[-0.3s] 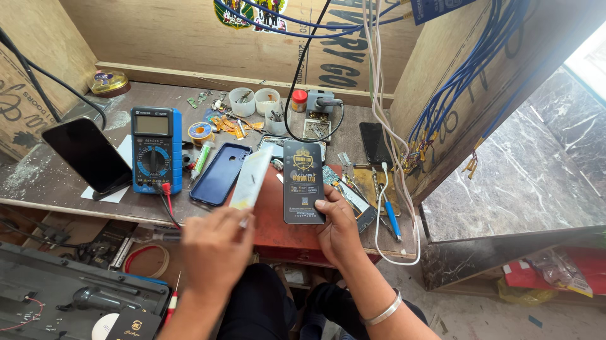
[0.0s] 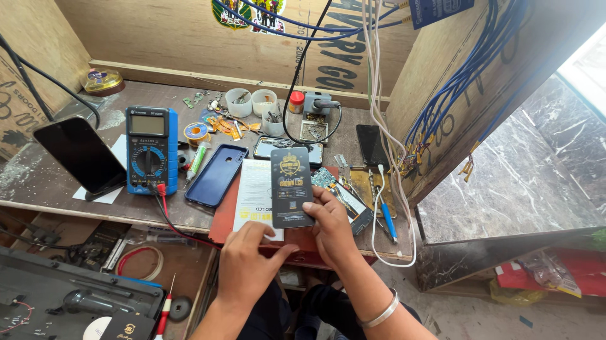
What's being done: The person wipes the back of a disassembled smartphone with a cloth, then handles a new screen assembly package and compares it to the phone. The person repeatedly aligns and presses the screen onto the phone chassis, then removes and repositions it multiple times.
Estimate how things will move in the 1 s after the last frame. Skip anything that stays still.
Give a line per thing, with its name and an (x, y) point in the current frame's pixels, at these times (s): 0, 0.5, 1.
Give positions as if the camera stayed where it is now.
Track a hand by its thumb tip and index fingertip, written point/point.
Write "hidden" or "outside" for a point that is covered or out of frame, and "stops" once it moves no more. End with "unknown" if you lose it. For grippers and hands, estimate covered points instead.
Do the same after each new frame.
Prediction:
black screen assembly with gold crown logo: (292, 187) (260, 192) (264, 196)
left hand: (291, 247)/(270, 236) (258, 244)/(241, 233) (262, 246)/(248, 228)
right hand: (307, 204)/(301, 187) (267, 206)/(265, 192) (272, 212)/(279, 203)

